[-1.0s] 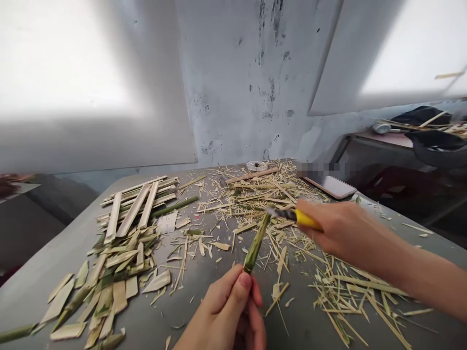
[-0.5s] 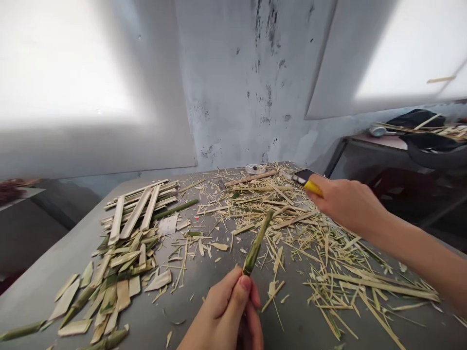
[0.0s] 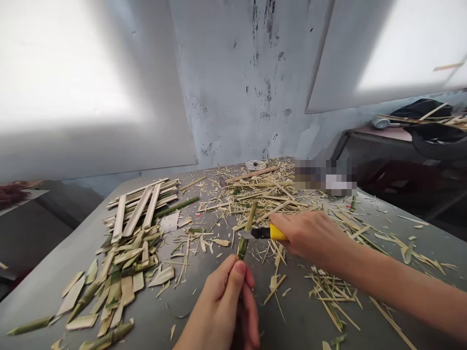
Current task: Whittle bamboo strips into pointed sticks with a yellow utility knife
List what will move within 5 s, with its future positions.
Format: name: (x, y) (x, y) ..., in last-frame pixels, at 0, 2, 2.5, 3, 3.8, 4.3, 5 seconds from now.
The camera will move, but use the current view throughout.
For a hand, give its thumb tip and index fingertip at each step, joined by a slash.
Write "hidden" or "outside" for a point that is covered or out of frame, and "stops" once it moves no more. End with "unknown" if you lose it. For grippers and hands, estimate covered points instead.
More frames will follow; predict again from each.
yellow and black utility knife: (276, 232) (300, 202) (290, 242) (306, 221) (344, 166) (283, 247) (296, 237)
short green bamboo strip: (244, 241) hidden (259, 255) (257, 252) (260, 251) (251, 249) (255, 255)
right hand: (282, 234)/(279, 233) (301, 205)/(305, 210) (295, 234)/(290, 236) (302, 218)/(300, 220) (331, 174)/(334, 178) (291, 244)/(289, 249) (306, 237)/(304, 239)

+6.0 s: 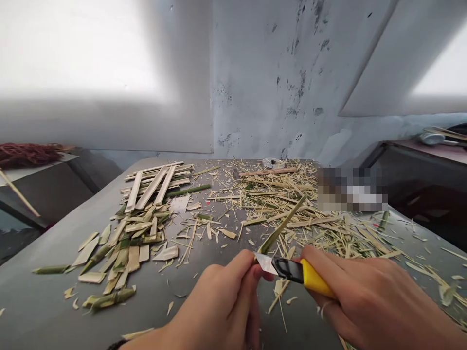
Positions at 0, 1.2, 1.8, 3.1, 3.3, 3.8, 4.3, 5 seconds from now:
yellow and black utility knife: (311, 276) (293, 264) (298, 251) (298, 256) (294, 250) (320, 265) (357, 183) (299, 238)
short green bamboo strip: (271, 240) (257, 239) (253, 238) (260, 232) (259, 236) (270, 245) (312, 302) (260, 243)
left hand: (269, 264)/(266, 305) (250, 262)/(262, 287) (247, 255)/(263, 285) (248, 255)/(262, 296) (258, 266)/(265, 310) (258, 271)/(274, 319) (300, 335)/outside (264, 280)/(269, 323)
right hand: (333, 287)/(307, 281) (278, 277)/(297, 277) (285, 256)/(306, 262) (282, 271)/(305, 273) (287, 239)/(306, 243) (309, 278)/(327, 280) (339, 183)/(351, 202) (292, 231)/(310, 232)

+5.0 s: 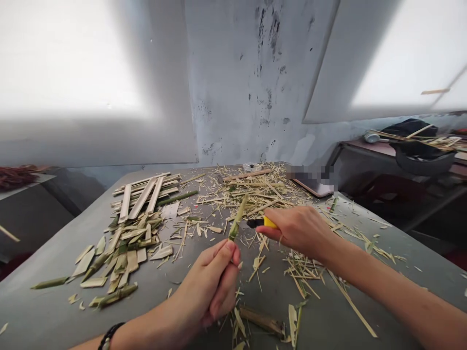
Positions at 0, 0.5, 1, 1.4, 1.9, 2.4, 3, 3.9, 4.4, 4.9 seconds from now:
yellow and black utility knife: (269, 223) (283, 224) (309, 182) (269, 250) (272, 232) (278, 185) (261, 246) (272, 236) (307, 169) (271, 234)
short green bamboo strip: (236, 227) (240, 228) (265, 251) (245, 232) (243, 236) (241, 236) (240, 234) (244, 233) (253, 245) (240, 237)
left hand: (239, 251)/(243, 278) (233, 247)/(244, 276) (253, 266)/(256, 307) (242, 250)/(249, 277) (237, 253)/(247, 280) (233, 249)/(241, 276) (237, 251)/(244, 277) (235, 250)/(244, 281) (246, 263)/(251, 300) (237, 249)/(245, 277)
right hand: (261, 217)/(278, 218) (273, 231)/(287, 234) (300, 182)/(313, 194) (255, 262)/(272, 256) (267, 233)/(284, 243) (268, 194)/(285, 201) (250, 250)/(271, 260) (263, 242)/(276, 240) (291, 166)/(303, 180) (257, 245)/(275, 240)

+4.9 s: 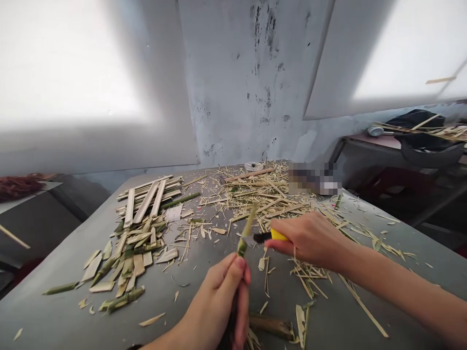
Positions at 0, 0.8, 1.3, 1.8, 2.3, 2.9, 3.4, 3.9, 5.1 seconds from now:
yellow and black utility knife: (276, 234) (286, 192) (264, 213) (269, 201) (267, 211) (270, 203) (271, 207) (256, 225) (254, 242)
short green bamboo strip: (244, 238) (237, 245) (227, 239) (218, 236) (215, 232) (216, 231) (216, 231) (216, 231) (222, 236)
left hand: (242, 251)/(250, 279) (226, 267)/(239, 304) (226, 245)/(231, 259) (214, 239)/(223, 256) (213, 239)/(220, 255) (215, 239)/(220, 255) (216, 237)/(221, 254) (217, 236)/(224, 251) (221, 244)/(228, 258)
right hand: (262, 247)/(280, 240) (261, 201)/(263, 204) (254, 223)/(247, 199) (265, 220)/(251, 199) (262, 229)/(282, 239) (262, 223)/(282, 231) (251, 227)/(272, 228) (255, 235)/(247, 202) (252, 252)/(239, 233)

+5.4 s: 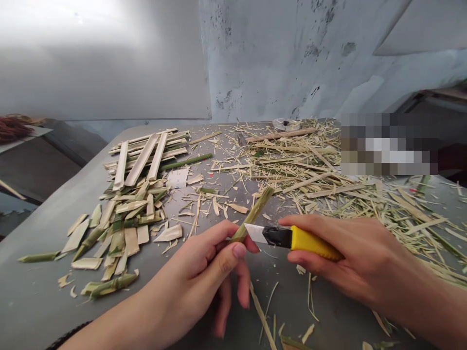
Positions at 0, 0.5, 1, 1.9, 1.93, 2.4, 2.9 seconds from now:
yellow and black utility knife: (304, 240) (302, 237) (397, 156) (318, 217) (314, 228) (303, 203) outside
short green bamboo strip: (247, 224) (246, 224) (251, 229) (250, 242) (250, 240) (240, 224) hidden
left hand: (246, 239)/(254, 259) (248, 241)/(249, 268) (247, 247)/(252, 277) (249, 251)/(250, 283) (248, 248)/(250, 280) (242, 233)/(244, 260) unknown
right hand: (292, 256)/(282, 227) (286, 249)/(305, 246) (369, 160)/(381, 174) (308, 226)/(317, 223) (301, 239)/(310, 233) (286, 217)/(306, 208) outside

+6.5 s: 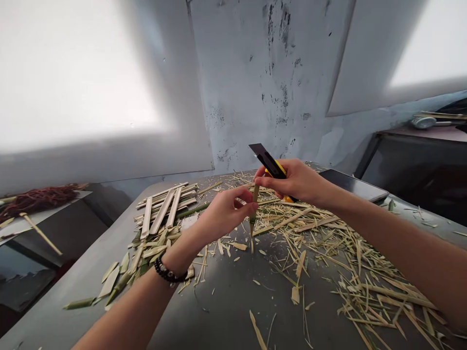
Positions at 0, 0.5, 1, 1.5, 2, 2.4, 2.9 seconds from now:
yellow and black utility knife: (274, 170) (282, 158) (263, 173) (272, 172) (277, 181) (277, 180) (304, 145)
short green bamboo strip: (253, 210) (254, 193) (249, 185) (246, 179) (252, 175) (251, 183) (260, 173)
left hand: (259, 205)/(255, 207) (256, 211)/(256, 212) (252, 195)/(244, 197) (252, 190)/(248, 188) (256, 182)/(257, 189) (261, 191)/(259, 197) (264, 186)/(270, 190)
right hand: (253, 181)/(258, 182) (258, 164)/(259, 164) (256, 176)/(263, 186) (263, 175)/(273, 182) (265, 183)/(282, 190) (265, 183)/(282, 187) (318, 123)/(297, 165)

